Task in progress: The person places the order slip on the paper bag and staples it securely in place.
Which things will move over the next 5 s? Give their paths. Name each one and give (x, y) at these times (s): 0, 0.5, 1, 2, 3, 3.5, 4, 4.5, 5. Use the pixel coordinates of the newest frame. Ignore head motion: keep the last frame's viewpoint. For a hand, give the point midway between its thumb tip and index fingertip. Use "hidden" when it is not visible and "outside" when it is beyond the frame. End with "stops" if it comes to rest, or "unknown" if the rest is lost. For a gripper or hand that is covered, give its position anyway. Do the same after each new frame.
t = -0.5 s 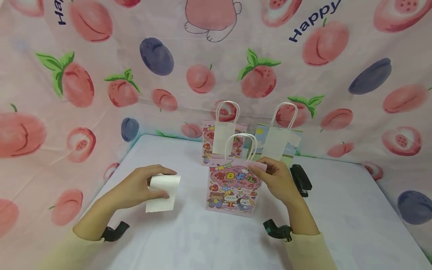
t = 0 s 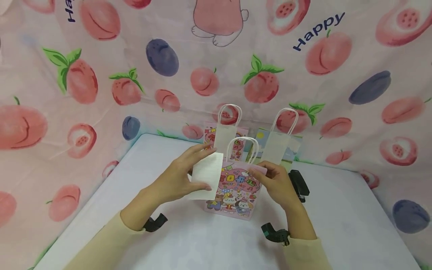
white paper order slip: (207, 176) (212, 173) (223, 178) (234, 180) stops
black stapler: (299, 185) (299, 185) (299, 185) (299, 185) (299, 185) (299, 185) (296, 185) (296, 186) (310, 184)
left hand: (214, 169) (214, 161) (219, 164) (229, 168) stops
right hand: (252, 171) (252, 172) (251, 173) (247, 175) (270, 172) (305, 169) (302, 183) (301, 186) (316, 179)

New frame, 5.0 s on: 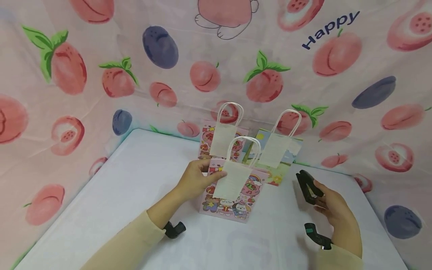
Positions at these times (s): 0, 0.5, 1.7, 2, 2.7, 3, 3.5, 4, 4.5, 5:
black stapler: (309, 187) (321, 164) (263, 168) (259, 168) (257, 164) (255, 161) (251, 157) stops
left hand: (227, 170) (227, 170) (229, 172) (229, 172) (230, 172) (231, 172) (231, 171) (231, 170) (244, 169) (244, 170)
right hand: (315, 182) (326, 163) (257, 169) (253, 169) (257, 161) (256, 157) (245, 163) stops

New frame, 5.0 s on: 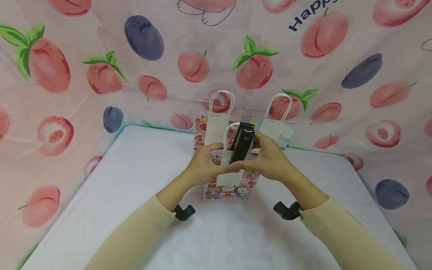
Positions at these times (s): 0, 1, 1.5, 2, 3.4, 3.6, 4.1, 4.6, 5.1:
black stapler: (242, 144) (243, 143) (243, 141) (242, 144) (290, 129) (302, 131) (315, 153) (302, 175) (297, 185)
right hand: (235, 151) (235, 151) (236, 149) (235, 153) (281, 134) (293, 135) (311, 146) (302, 169) (300, 177)

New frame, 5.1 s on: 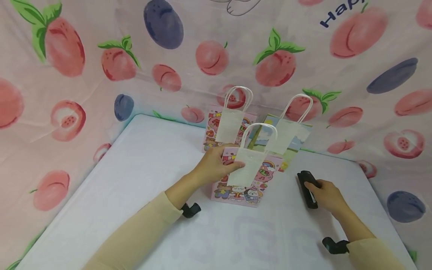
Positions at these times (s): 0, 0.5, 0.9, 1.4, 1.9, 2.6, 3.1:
black stapler: (309, 189) (309, 192) (310, 193) (312, 194) (317, 198) stops
left hand: (245, 158) (243, 162) (242, 167) (239, 170) (221, 182) (234, 179) unknown
right hand: (312, 182) (312, 185) (311, 185) (309, 179) (278, 191) (260, 184) unknown

